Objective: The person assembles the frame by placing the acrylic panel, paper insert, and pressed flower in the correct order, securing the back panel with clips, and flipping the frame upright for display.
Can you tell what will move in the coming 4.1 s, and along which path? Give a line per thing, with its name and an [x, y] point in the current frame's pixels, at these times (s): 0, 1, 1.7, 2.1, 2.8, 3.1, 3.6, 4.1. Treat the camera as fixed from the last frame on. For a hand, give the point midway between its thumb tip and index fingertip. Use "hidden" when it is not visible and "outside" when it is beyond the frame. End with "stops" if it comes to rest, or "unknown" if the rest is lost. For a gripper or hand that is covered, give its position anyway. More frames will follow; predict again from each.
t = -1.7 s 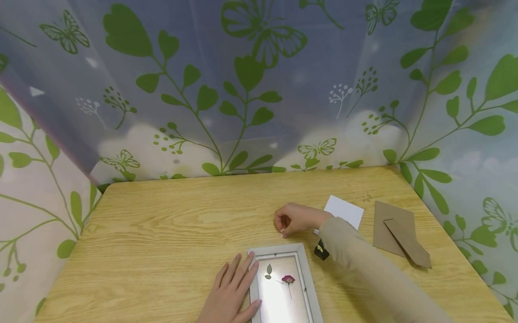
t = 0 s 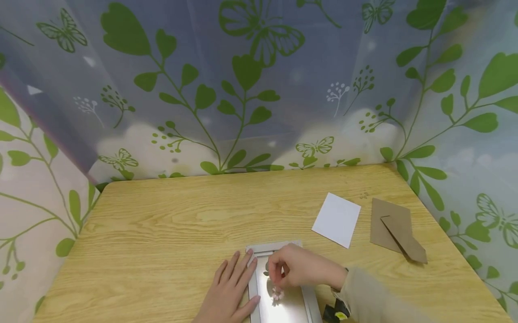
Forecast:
small pink pressed daisy: [277, 294] [277, 305] stops
right hand: [276, 277] [274, 291] [296, 235] [332, 206] [334, 220] [335, 214] [328, 212] [330, 215]

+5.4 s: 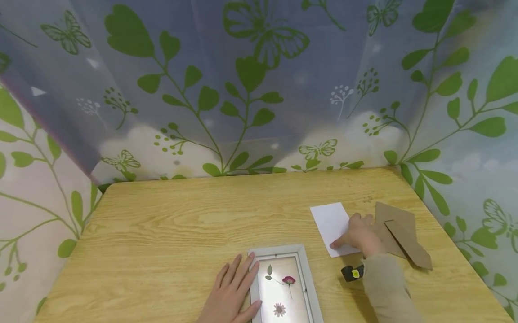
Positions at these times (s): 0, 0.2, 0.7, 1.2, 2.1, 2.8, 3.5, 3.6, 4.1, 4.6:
white paper insert: [335, 229] [336, 230] [340, 230] [340, 229] [347, 224] [319, 231] [290, 287] [289, 291] [287, 288] [286, 288]
right hand: [340, 231] [341, 232] [344, 229] [346, 233] [357, 210] [335, 232] [306, 276] [304, 279] [300, 283] [299, 282]

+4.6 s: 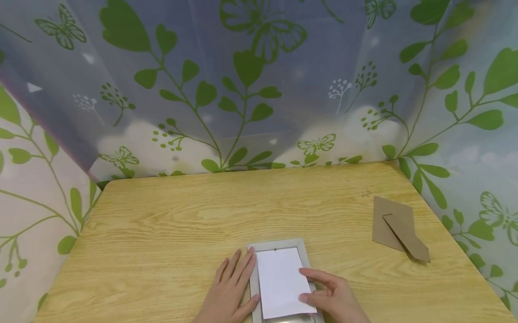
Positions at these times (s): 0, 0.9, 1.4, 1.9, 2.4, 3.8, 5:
brown back panel with stand: [395, 226] [395, 226] [395, 226] [395, 226] [395, 226] [394, 225] [365, 212]
right hand: [298, 276] [307, 265] [299, 258] [296, 257] [299, 256] [387, 212] [363, 206]

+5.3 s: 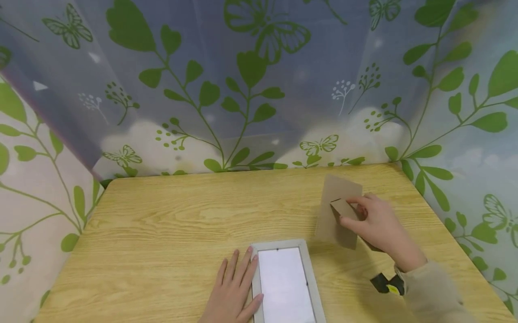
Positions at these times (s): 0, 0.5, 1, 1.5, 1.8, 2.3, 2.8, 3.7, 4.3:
brown back panel with stand: [340, 214] [304, 240] [284, 284] [278, 301] [281, 298] [284, 293] [284, 292] [284, 290] [284, 287]
right hand: [338, 208] [304, 229] [281, 272] [274, 297] [276, 290] [280, 283] [282, 293] [281, 291] [278, 284]

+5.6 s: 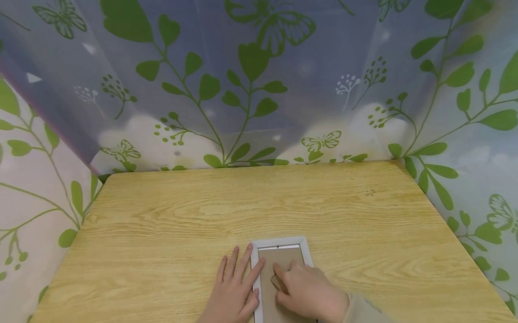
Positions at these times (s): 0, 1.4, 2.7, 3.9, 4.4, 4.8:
right hand: [275, 274] [275, 276] [274, 274] [287, 292] [305, 259] [303, 255]

